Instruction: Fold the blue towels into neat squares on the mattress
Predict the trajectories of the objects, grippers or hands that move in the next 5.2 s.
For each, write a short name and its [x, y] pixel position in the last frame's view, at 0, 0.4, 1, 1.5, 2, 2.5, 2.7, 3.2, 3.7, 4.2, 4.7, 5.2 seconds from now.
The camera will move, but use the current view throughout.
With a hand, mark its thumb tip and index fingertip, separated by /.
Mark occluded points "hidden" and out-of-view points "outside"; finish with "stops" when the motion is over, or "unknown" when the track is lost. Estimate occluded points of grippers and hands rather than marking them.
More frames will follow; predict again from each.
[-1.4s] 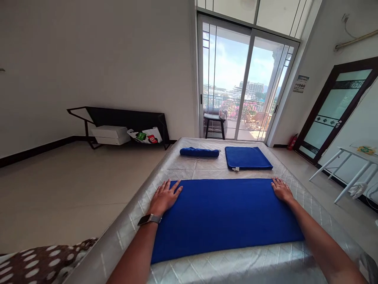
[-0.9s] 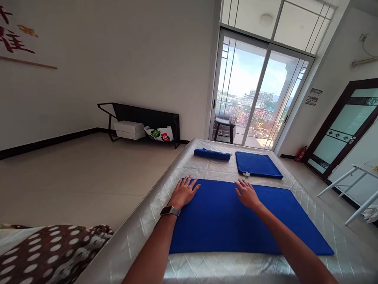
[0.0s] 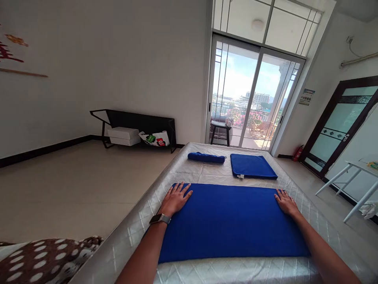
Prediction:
left hand: [190, 192]/[189, 184] [192, 190]/[189, 183] [191, 191]/[189, 183] [190, 191]/[189, 183] [191, 191]/[189, 183] [189, 191]/[187, 182] [187, 192]/[184, 183] [184, 194]/[184, 185] [213, 187]/[208, 181] [225, 194]/[222, 187] [188, 188]/[185, 180] [189, 188]/[184, 181]

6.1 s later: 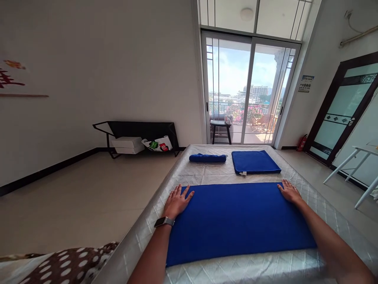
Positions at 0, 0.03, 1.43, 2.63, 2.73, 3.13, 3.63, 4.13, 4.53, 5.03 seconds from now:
left hand: [192, 193]/[188, 185] [192, 192]/[188, 184] [190, 191]/[187, 184] [188, 191]/[185, 184] [186, 190]/[184, 184] [174, 235]/[177, 218] [171, 232]/[177, 218] [190, 193]/[186, 186] [187, 195]/[184, 187] [224, 188]/[222, 183]
right hand: [278, 184]/[281, 179] [278, 184]/[282, 179] [311, 205]/[315, 197] [294, 212]/[296, 202] [294, 212]/[296, 202] [294, 211]/[296, 201] [294, 212]/[295, 201] [295, 213]/[296, 202] [303, 214]/[303, 205] [327, 231]/[327, 236]

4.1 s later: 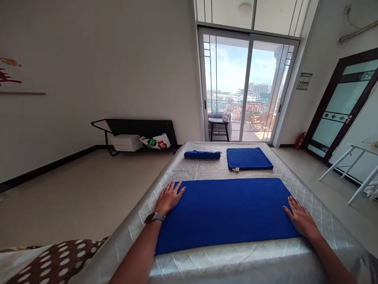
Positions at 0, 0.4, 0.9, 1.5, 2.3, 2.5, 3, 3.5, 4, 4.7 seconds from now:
blue towel with white tag: [229, 210] [229, 210] [229, 210] [243, 202] [231, 207] [222, 207] [194, 210] [196, 212] [195, 214] [193, 213]
left hand: [183, 189]/[180, 182] [180, 191]/[178, 183] [216, 184]/[214, 179] [282, 184]/[280, 182] [256, 173]/[258, 174] [237, 173]/[239, 174] [176, 173]/[177, 173] [157, 211]/[152, 218] [140, 249]/[143, 248] [136, 247]/[138, 246]
right hand: [284, 207]/[286, 197] [291, 208]/[292, 199] [312, 223]/[311, 228] [314, 227]/[303, 222] [267, 228]/[255, 221] [243, 239]/[232, 237] [128, 246]/[116, 247] unknown

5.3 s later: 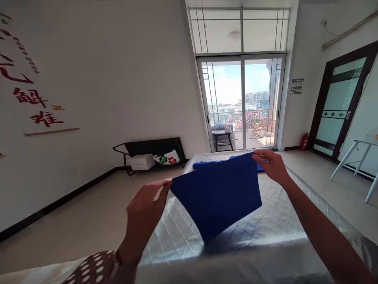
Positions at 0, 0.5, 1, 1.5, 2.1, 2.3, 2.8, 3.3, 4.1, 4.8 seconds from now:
blue towel with white tag: [219, 195] [248, 210] [263, 202] [310, 212] [242, 211] [238, 210] [234, 212] stops
left hand: [171, 184]/[171, 181] [192, 170]/[193, 164] [199, 178]/[198, 172] [277, 216]/[274, 213] [212, 227]/[216, 231] [203, 236]/[207, 238] [200, 236]/[205, 239] [200, 229]/[203, 231] [247, 198]/[247, 193] [212, 193]/[208, 188]
right hand: [252, 156]/[250, 155] [284, 159]/[280, 159] [304, 164]/[299, 164] [335, 141]/[334, 142] [220, 179]/[218, 181] [213, 187]/[211, 186] [239, 203]/[238, 195] [253, 220]/[255, 208] [248, 191]/[249, 184] [247, 190]/[250, 183]

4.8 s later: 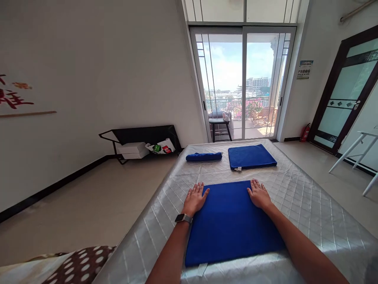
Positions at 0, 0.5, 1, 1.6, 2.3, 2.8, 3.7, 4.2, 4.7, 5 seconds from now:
left hand: [207, 190]/[203, 183] [211, 186]/[208, 179] [226, 195]/[221, 186] [215, 191]/[209, 184] [214, 191]/[208, 184] [206, 190]/[202, 184] [198, 187]/[199, 189] [200, 187]/[200, 188] [200, 184]/[200, 184] [208, 187]/[209, 183]
right hand: [247, 187]/[250, 179] [249, 188]/[252, 180] [249, 188]/[252, 180] [248, 187]/[252, 179] [249, 188]/[252, 180] [250, 187]/[253, 179] [258, 181]/[257, 178] [257, 178]/[258, 179] [257, 177]/[255, 174] [248, 184]/[249, 177]

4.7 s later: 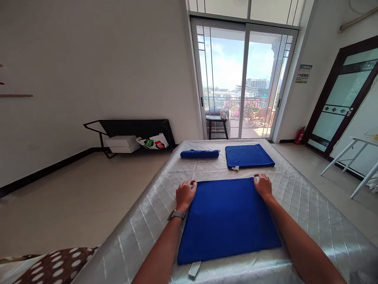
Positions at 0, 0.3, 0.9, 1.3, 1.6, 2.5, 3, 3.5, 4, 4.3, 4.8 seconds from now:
left hand: [195, 183]/[195, 182] [204, 186]/[205, 181] [206, 189]/[204, 181] [221, 186]/[220, 179] [245, 187]/[250, 180] [206, 187]/[199, 181] [207, 186]/[200, 179] [251, 196]/[247, 186] [198, 201]/[196, 193] [199, 202]/[196, 193] [227, 203]/[224, 191]
right hand: [255, 177]/[253, 174] [246, 184]/[247, 177] [246, 185]/[248, 177] [245, 185]/[247, 177] [245, 190]/[245, 177] [246, 184]/[248, 176] [246, 191]/[249, 182] [248, 193]/[248, 182] [248, 190]/[249, 181] [251, 205]/[252, 193] [251, 211]/[252, 198]

